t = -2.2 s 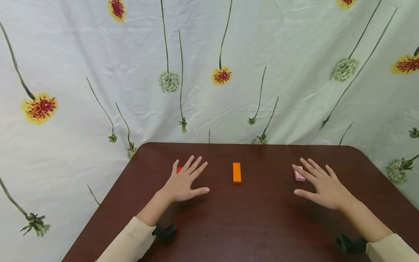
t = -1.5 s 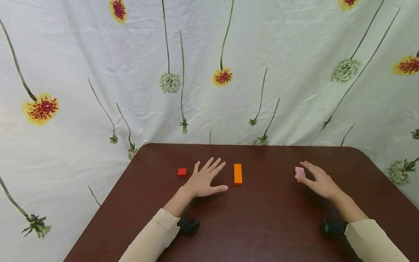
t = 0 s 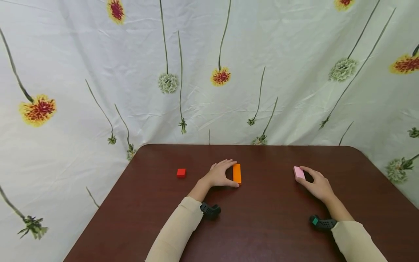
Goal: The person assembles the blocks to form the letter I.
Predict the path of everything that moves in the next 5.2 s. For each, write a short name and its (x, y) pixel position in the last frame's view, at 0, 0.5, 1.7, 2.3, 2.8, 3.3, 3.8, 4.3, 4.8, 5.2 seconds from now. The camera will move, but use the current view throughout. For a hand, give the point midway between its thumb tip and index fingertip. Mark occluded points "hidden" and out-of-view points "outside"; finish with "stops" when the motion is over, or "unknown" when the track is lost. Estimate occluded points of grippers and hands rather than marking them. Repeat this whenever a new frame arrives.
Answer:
long orange block: (237, 174) (237, 174) (239, 171) (243, 181) (246, 187) (245, 191) stops
left hand: (230, 172) (231, 174) (232, 171) (238, 181) (240, 187) (240, 190) (240, 192) (240, 189) (239, 188) unknown

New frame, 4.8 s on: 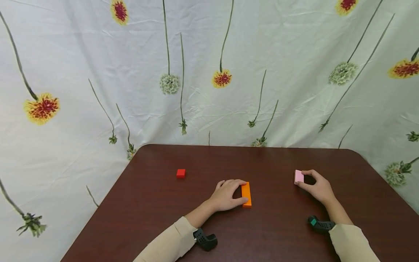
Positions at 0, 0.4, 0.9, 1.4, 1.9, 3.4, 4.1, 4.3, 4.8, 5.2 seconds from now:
pink rectangular block: (299, 177) (299, 177) (296, 175) (290, 175) (284, 177) (265, 200) (253, 211) (252, 215) (248, 221) (249, 222)
right hand: (290, 177) (291, 178) (288, 175) (283, 175) (277, 177) (257, 200) (245, 213) (244, 216) (240, 222) (240, 224)

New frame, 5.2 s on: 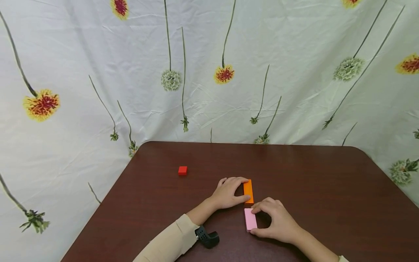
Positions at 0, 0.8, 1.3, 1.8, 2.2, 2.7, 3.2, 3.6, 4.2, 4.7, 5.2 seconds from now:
right hand: (242, 222) (241, 219) (240, 217) (240, 216) (240, 216) (241, 217) (240, 216) (239, 205) (239, 196) stops

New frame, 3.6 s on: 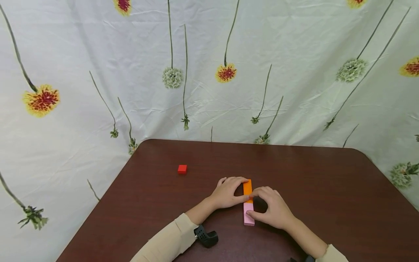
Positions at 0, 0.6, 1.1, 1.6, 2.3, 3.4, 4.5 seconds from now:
left hand: (242, 188) (242, 188) (242, 188) (241, 188) (237, 183) (186, 164) (176, 168)
right hand: (239, 204) (239, 196) stops

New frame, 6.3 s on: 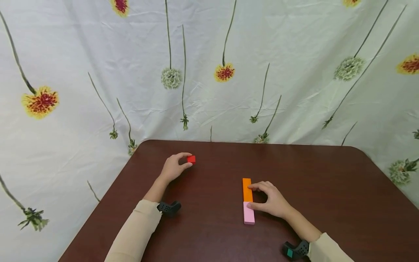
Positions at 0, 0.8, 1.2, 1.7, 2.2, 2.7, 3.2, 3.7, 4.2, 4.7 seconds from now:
small red block: (191, 159) (207, 154) (216, 154) (228, 158) (237, 161) (242, 165) (246, 169) stops
left hand: (184, 159) (200, 154) (209, 153) (220, 157) (229, 161) (235, 164) (238, 168) (238, 170) stops

